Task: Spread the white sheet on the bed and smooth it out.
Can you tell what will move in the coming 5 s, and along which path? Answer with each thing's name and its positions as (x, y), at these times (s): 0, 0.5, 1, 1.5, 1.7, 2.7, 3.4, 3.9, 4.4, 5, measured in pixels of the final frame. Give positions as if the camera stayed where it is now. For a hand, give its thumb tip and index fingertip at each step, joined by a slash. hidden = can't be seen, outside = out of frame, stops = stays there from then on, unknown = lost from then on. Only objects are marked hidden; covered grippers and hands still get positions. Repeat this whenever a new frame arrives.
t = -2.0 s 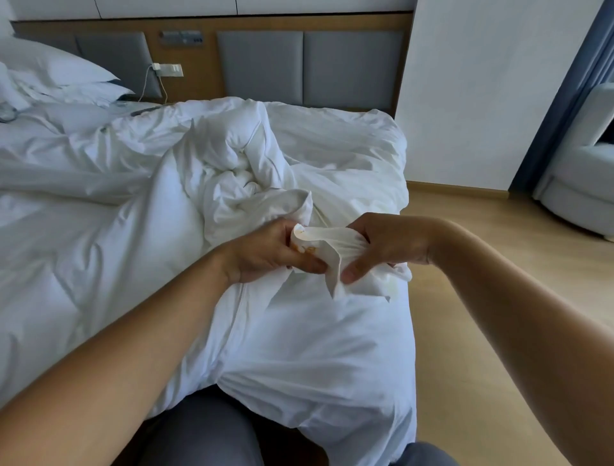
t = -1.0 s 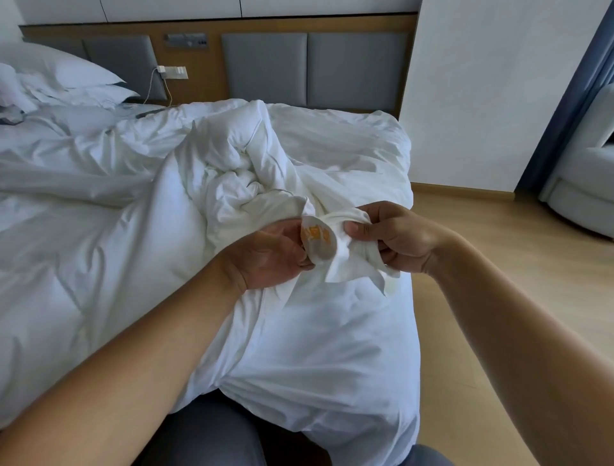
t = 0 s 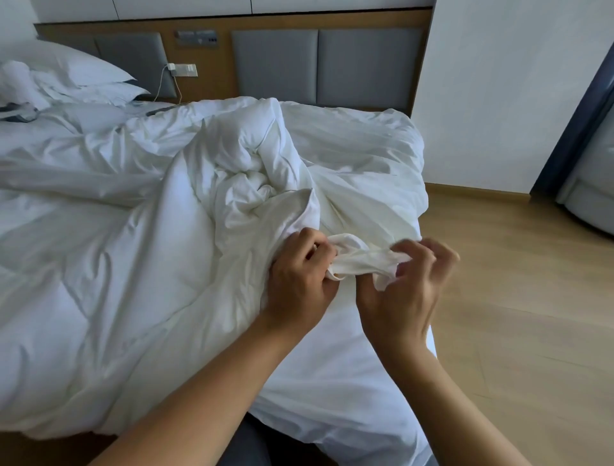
white sheet (duvet cover): (336, 160) (341, 161) (348, 164) (347, 165) (346, 165) (356, 164) (348, 162) (370, 173) (375, 171) (304, 189)
white quilted duvet: (158, 259) (158, 259) (158, 259) (158, 259) (158, 259) (209, 258) (203, 268) (200, 302) (216, 302) (206, 372)
left hand: (326, 255)/(327, 257) (337, 284)/(349, 275) (356, 288)/(357, 277) (355, 258)/(355, 264) (327, 238)/(313, 187) (363, 262)/(370, 271) (385, 258)/(360, 270) (365, 317)/(348, 323) (356, 282)/(356, 248) (278, 358)/(278, 351)
right hand: (370, 264)/(389, 257) (361, 263)/(358, 259) (372, 258)/(365, 252) (379, 268)/(361, 260) (386, 255)/(375, 248) (398, 272)/(392, 259) (376, 289)/(374, 279) (425, 331)/(426, 317) (440, 355)/(442, 327) (439, 338)/(428, 328)

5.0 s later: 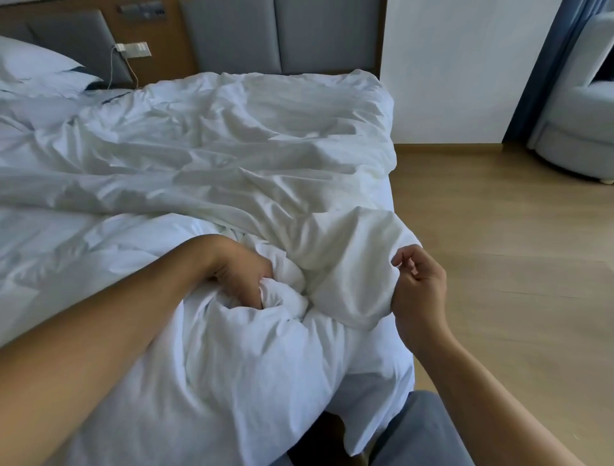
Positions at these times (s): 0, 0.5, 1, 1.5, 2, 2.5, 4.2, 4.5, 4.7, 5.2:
white sheet (duvet cover): (259, 154) (260, 151) (256, 137) (256, 144) (285, 131) (228, 95) (189, 46) (190, 56) (180, 39) (147, 32)
white quilted duvet: (182, 336) (185, 336) (210, 315) (161, 257) (126, 191) (113, 237) (60, 177) (63, 179) (36, 157) outside
left hand: (256, 319)/(255, 313) (278, 294)/(291, 260) (315, 209)/(311, 191) (284, 329)/(262, 286) (268, 159)/(259, 155) (298, 299)/(306, 252) (238, 196)/(257, 192) (256, 216)/(239, 210) (178, 216)/(175, 200) (106, 98)/(147, 109)
right hand: (404, 280)/(390, 271) (339, 271)/(355, 244) (380, 221)/(395, 235) (373, 242)/(398, 260) (329, 269)/(329, 276) (356, 247)/(361, 265) (352, 119)/(347, 124) (360, 100)/(356, 105) (339, 88)/(343, 82) (337, 123)/(338, 139)

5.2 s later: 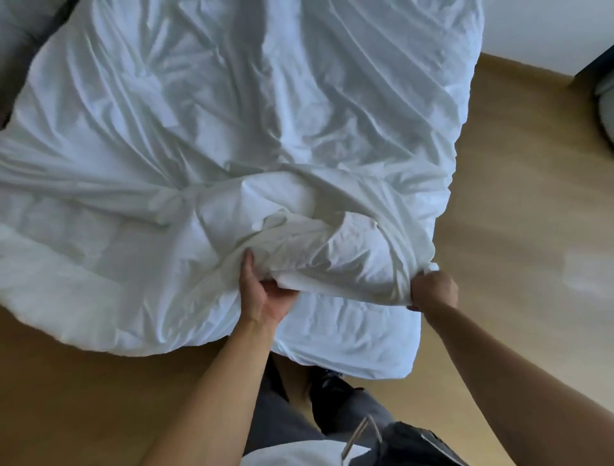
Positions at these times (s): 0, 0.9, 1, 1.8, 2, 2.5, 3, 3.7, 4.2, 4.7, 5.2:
white sheet (duvet cover): (264, 110) (247, 121) (249, 120) (239, 136) (240, 130) (265, 141) (274, 126) (267, 147) (244, 167) (258, 176) (284, 141)
white quilted duvet: (168, 269) (165, 280) (168, 276) (151, 279) (157, 279) (158, 274) (165, 262) (157, 276) (143, 298) (151, 295) (125, 281)
left hand: (261, 245)/(285, 240) (298, 293)/(302, 289) (299, 300)/(302, 292) (294, 305)/(301, 293) (268, 263)/(293, 279) (278, 277)/(284, 286) (280, 275)/(282, 280) (291, 277)/(296, 289) (270, 317)/(277, 318) (268, 343)/(265, 334) (160, 260)/(166, 263)
right hand: (427, 276)/(423, 287) (359, 305)/(366, 308) (331, 282)/(339, 278) (289, 283)/(300, 294) (291, 282)/(295, 292) (317, 215)/(326, 205) (342, 149)/(349, 154) (293, 233)/(306, 234) (274, 313)/(272, 282) (318, 324)/(306, 304) (218, 288)/(230, 287)

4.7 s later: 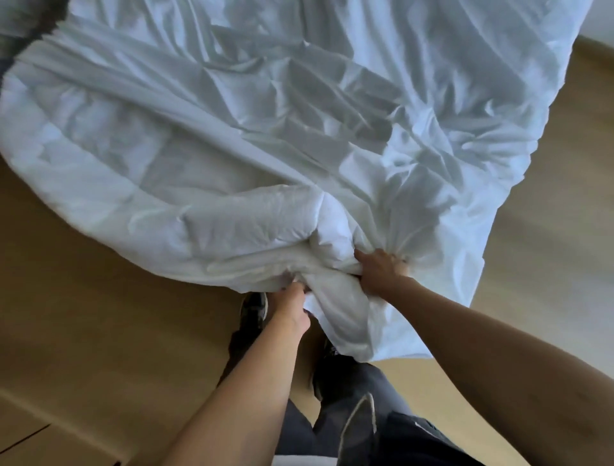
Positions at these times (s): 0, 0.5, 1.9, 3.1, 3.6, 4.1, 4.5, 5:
white sheet (duvet cover): (331, 96) (336, 97) (336, 97) (134, 23) (87, 22) (101, 46) outside outside
white quilted duvet: (197, 211) (160, 184) (168, 186) (82, 123) (44, 126) (53, 99) stops
left hand: (310, 285)/(306, 277) (210, 176)/(214, 182) (180, 126)/(185, 122) (53, 79)/(58, 60) outside outside outside outside
right hand: (366, 275)/(354, 254) (265, 217)/(275, 221) (246, 192)/(276, 178) (83, 103)/(137, 112) (74, 116)/(103, 116) outside/(4, 89) outside/(0, 3) (46, 34)/(56, 38)

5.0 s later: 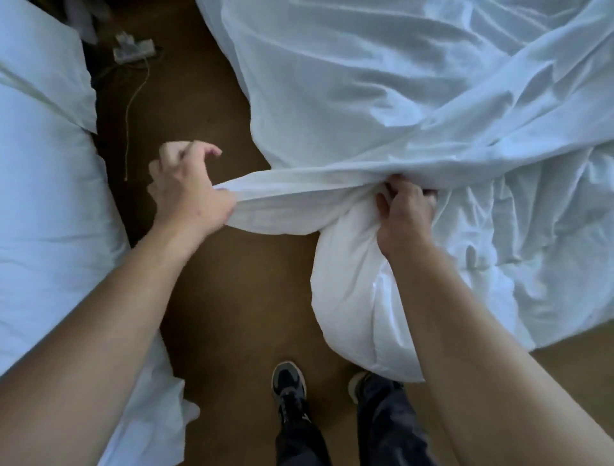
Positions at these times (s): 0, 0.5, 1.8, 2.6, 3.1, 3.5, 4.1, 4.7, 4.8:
white sheet (duvet cover): (422, 91) (447, 22) outside outside outside outside outside outside outside
left hand: (219, 190)/(217, 158) (466, 198)/(456, 200) (440, 100)/(440, 108) (448, 124)/(439, 134) (459, 98)/(451, 115) (407, 138)/(415, 139) (433, 130)/(418, 138) (421, 123)/(407, 138) (412, 118)/(405, 139)
right hand: (386, 181)/(407, 172) (379, 198)/(380, 188) (412, 132)/(419, 117) (407, 138)/(422, 140) (461, 117)/(426, 123) (432, 128)/(433, 124) (434, 120)/(425, 125) (403, 139)/(406, 131) (411, 135)/(406, 131)

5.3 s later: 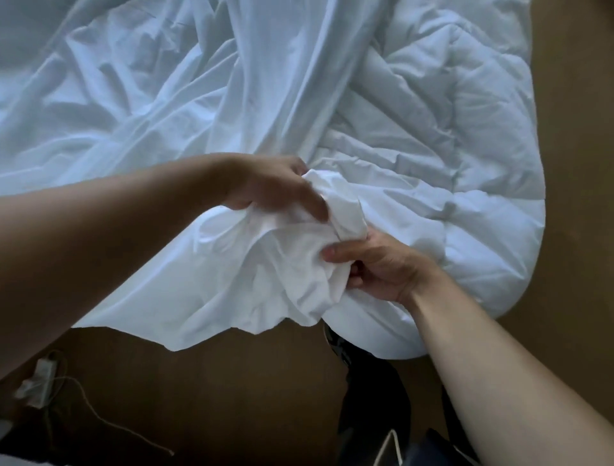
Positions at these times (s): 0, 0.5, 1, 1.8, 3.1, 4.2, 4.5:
white sheet (duvet cover): (197, 96) (198, 99) (199, 105) (280, 156) (210, 83) (215, 37) (214, 56)
white quilted duvet: (441, 154) (441, 154) (441, 154) (431, 198) (477, 181) (492, 74) (493, 73)
left hand: (320, 228)/(321, 225) (298, 250)/(327, 244) (354, 230)/(353, 241) (375, 257)/(381, 266) (327, 230)/(338, 235) (362, 165)/(352, 176) (354, 180)/(334, 176)
right hand: (317, 263)/(310, 246) (335, 230)/(328, 229) (331, 240)/(326, 234) (489, 330)/(440, 331) outside (347, 180)/(339, 186) (353, 193)/(336, 196)

